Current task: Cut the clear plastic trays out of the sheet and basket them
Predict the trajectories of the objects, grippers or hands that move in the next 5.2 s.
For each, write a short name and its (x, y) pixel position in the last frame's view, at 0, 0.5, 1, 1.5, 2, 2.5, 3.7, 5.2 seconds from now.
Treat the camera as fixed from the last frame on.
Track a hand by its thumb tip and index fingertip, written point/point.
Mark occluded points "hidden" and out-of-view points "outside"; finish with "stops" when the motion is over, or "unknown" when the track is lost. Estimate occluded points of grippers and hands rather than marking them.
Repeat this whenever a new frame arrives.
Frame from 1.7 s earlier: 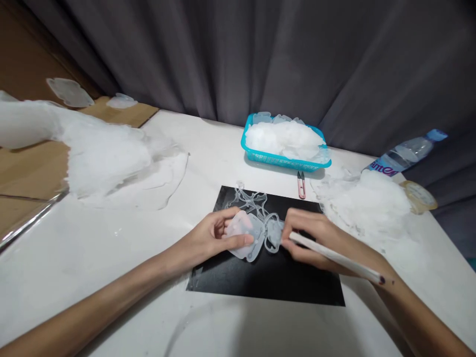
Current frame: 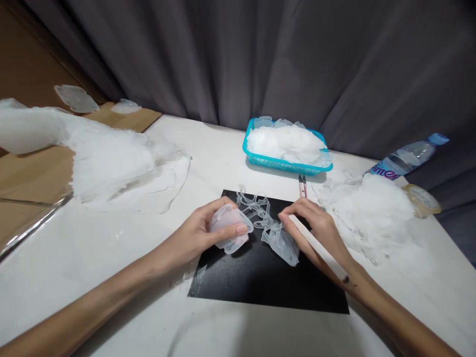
white craft knife: (318, 248) (363, 267) (332, 220) (321, 259) (302, 254) (288, 252) (318, 244) (316, 269)
clear plastic tray: (230, 228) (234, 233) (238, 236) (241, 233) (241, 232) (240, 203) (270, 228) (269, 230)
clear plastic sheet with cut-outs: (269, 224) (279, 217) (291, 212) (283, 209) stops
left hand: (249, 223)/(237, 222) (246, 217)/(242, 226) (233, 201)/(253, 221) (222, 190)/(252, 218) (225, 190)/(254, 216) (225, 173)/(250, 182) (263, 239)/(267, 226) (267, 247)/(272, 221)
right hand: (286, 215)/(286, 223) (310, 215)/(308, 218) (324, 198)/(322, 197) (298, 231)/(302, 234) (301, 223)/(303, 226) (306, 221)/(297, 220) (285, 248)/(287, 247) (282, 252)/(283, 259)

